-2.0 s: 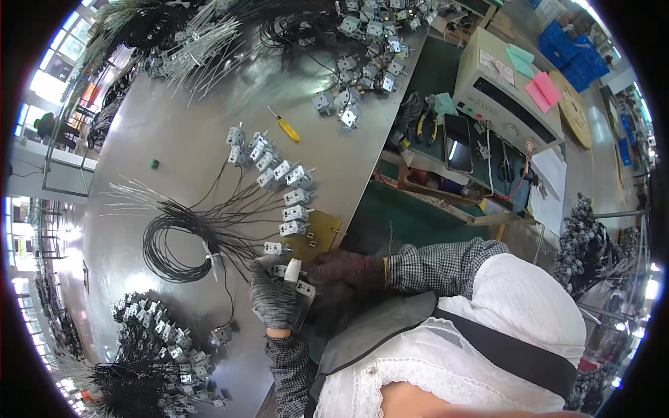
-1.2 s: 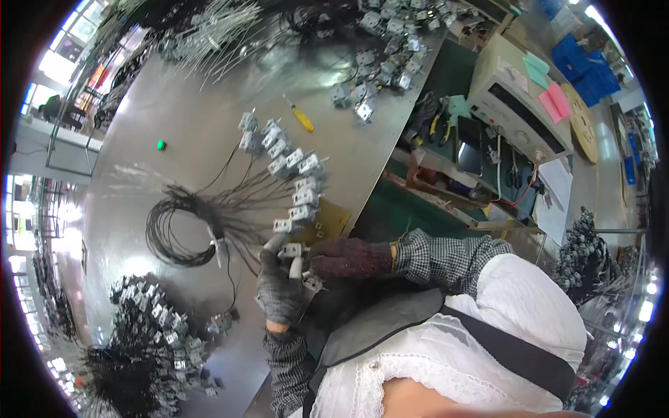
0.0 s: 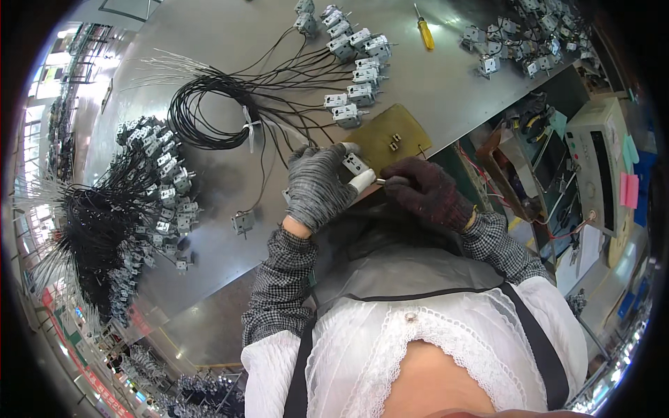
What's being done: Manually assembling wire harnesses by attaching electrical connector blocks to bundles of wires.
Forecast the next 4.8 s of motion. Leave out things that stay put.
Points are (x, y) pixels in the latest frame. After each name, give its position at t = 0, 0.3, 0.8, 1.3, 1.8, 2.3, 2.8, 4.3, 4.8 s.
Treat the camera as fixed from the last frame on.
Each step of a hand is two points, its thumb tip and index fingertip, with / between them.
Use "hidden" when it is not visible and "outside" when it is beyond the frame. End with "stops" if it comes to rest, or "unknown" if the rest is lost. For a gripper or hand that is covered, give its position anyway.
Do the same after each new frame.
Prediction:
small gray knob tool with metal shaft: (393, 183) (389, 183) (382, 183) (383, 181) (392, 177) (386, 136) hidden (388, 171) (377, 178)
left hand: (362, 176)/(354, 150) (358, 161)/(343, 139) (367, 169)/(351, 142) (366, 167)/(346, 142) (351, 169)/(329, 142) (365, 172)/(350, 143) (358, 162)/(347, 138) (348, 162)/(332, 120) (356, 167)/(343, 143)
right hand: (392, 187)/(390, 172) (375, 184)/(376, 163) (380, 188)/(379, 174) (380, 189)/(378, 175) (399, 170)/(380, 178) (397, 147)/(388, 143) (379, 184)/(376, 166) (391, 178)/(383, 173) (373, 188)/(371, 167)

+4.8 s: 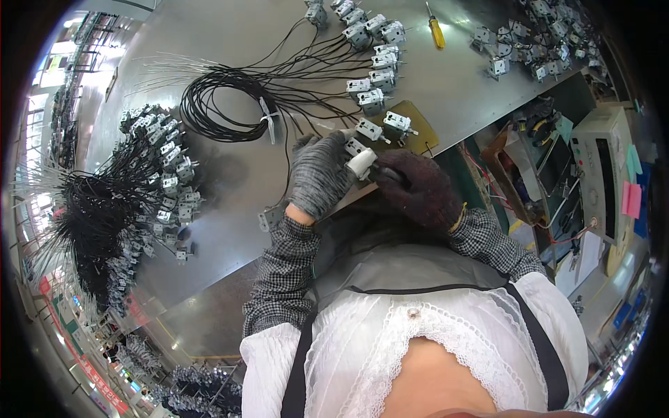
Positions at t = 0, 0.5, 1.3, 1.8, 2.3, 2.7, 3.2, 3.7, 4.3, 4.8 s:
coiled black wire bundle with metal connector blocks: (274, 99) (277, 99) (273, 101) (277, 99) (275, 101) (278, 98) (277, 99) (279, 98) (284, 88) (286, 90)
small gray knob tool with metal shaft: (385, 173) (390, 167) (400, 158) (388, 184) (389, 177) (392, 175) (396, 172) (400, 169) (388, 152) (387, 164)
left hand: (364, 161)/(351, 137) (374, 166)/(354, 143) (371, 155)/(358, 130) (368, 176)/(341, 141) (371, 163)/(352, 139) (376, 164)/(356, 136) (376, 163)/(357, 138) (368, 162)/(345, 124) (364, 163)/(349, 139) (365, 161)/(356, 137)
right hand: (380, 183)/(379, 162) (384, 187)/(386, 173) (404, 164)/(398, 175) (386, 193)/(383, 174) (379, 187)/(379, 171) (384, 187)/(383, 172) (386, 183)/(379, 177) (409, 169)/(388, 177) (394, 156)/(387, 146) (382, 187)/(383, 164)

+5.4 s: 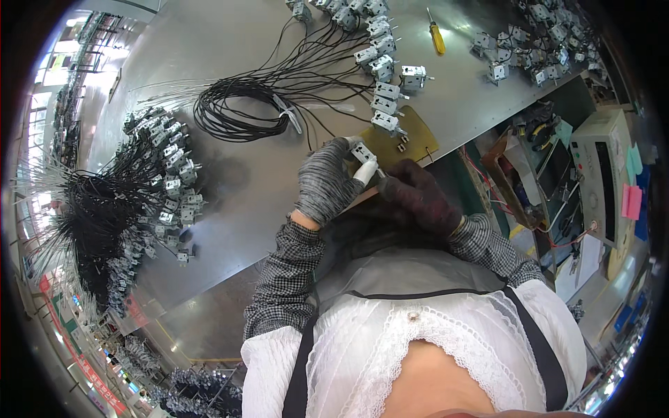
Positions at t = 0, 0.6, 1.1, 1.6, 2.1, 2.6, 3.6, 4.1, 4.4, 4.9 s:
coiled black wire bundle with metal connector blocks: (287, 93) (287, 94) (285, 94) (291, 86) (292, 83) (293, 82) (293, 75) (293, 76) (293, 77) (268, 40)
small gray knob tool with metal shaft: (387, 182) (399, 163) (394, 166) (389, 169) hidden hidden (395, 182) (389, 172) (399, 163) (421, 135)
left hand: (366, 165)/(358, 143) (369, 164)/(359, 132) (337, 220)/(325, 187) (367, 163)/(353, 142) (380, 165)/(355, 147) (388, 167)/(356, 146) (369, 158)/(342, 135) (325, 162)/(293, 148) (267, 139)/(255, 133) (223, 39)/(236, 43)
right hand: (387, 186)/(388, 178) (405, 164)/(391, 169) (398, 149)/(383, 150) (392, 171)/(388, 161) (382, 207)/(378, 189) (384, 189)/(386, 171) (403, 175)/(386, 190) (396, 171)/(389, 185) (404, 163)/(396, 170) (425, 137)/(416, 141)

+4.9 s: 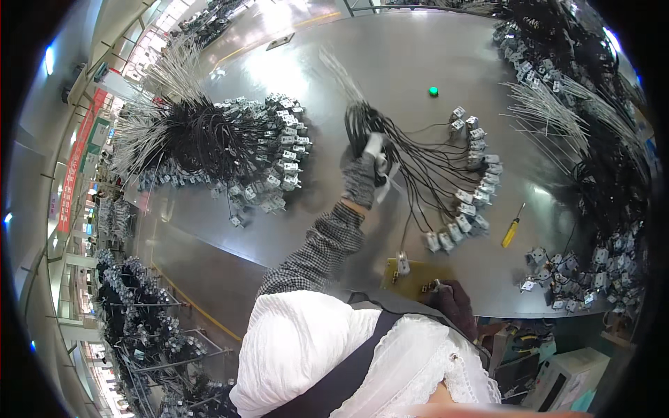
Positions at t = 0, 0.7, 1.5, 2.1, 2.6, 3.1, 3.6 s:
coiled black wire bundle with metal connector blocks: (402, 157) (251, 144) (252, 147) (249, 142) (250, 143) (254, 148) (263, 140)
small gray knob tool with metal shaft: (442, 287) (401, 249) (518, 285) (541, 291) stops
left hand: (377, 133)/(383, 140) (241, 123)/(222, 124) (249, 137)/(241, 132) (246, 136)/(245, 137) (246, 131)/(245, 131) (246, 130)/(242, 131) (240, 123)/(228, 124)
right hand: (443, 291)/(438, 288) (401, 252)/(396, 252) (317, 164)/(333, 139) (314, 168)/(328, 146) (313, 168)/(324, 147) (308, 162)/(320, 143) (315, 163)/(323, 149)

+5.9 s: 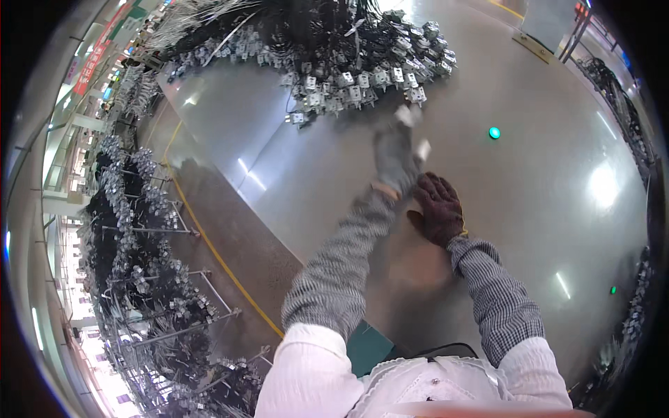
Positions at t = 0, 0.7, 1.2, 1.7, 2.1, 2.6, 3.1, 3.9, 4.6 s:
small gray knob tool with metal shaft: (513, 325) (513, 325) (513, 325) outside hidden hidden hidden hidden hidden
left hand: (408, 140)/(393, 111) (461, 355)/(465, 340) (534, 376)/(542, 363) (541, 383)/(550, 375) (557, 387)/(568, 374) (547, 392)/(563, 383) (549, 393)/(562, 384) unknown
right hand: (405, 215)/(405, 189) (500, 386)/(499, 376) (541, 400)/(542, 394) (555, 417)/(557, 415) outside unknown

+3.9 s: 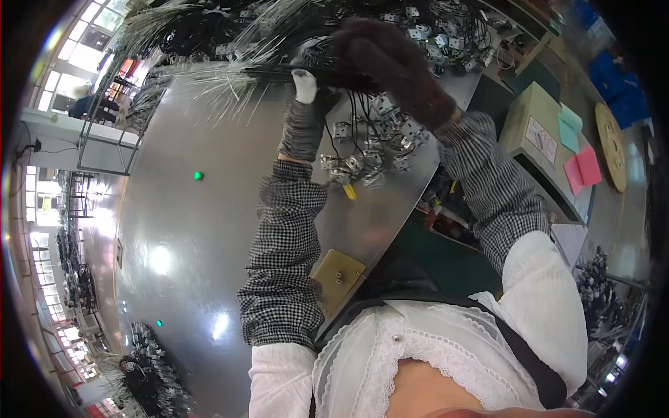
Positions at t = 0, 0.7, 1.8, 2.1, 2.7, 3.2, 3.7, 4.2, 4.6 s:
coiled black wire bundle with metal connector blocks: (350, 94) (352, 90) (333, 116) (301, 120) (312, 124) (303, 139) (272, 196) (247, 239) (137, 355)
left hand: (306, 74)/(317, 63) (300, 59)/(301, 75) (291, 112)/(299, 89) (251, 101)/(261, 89) (262, 96)/(277, 88) (257, 137)/(264, 114) (218, 242)/(195, 197) (199, 262)/(208, 253) (177, 394)/(167, 387)
right hand: (346, 67)/(346, 34) (427, 90)/(435, 72) (437, 110)/(436, 89) (410, 132)/(413, 101) (352, 113)/(366, 101) (316, 89)/(310, 92) (268, 146)/(264, 135) (274, 196)/(262, 171) (352, 206)/(351, 191)

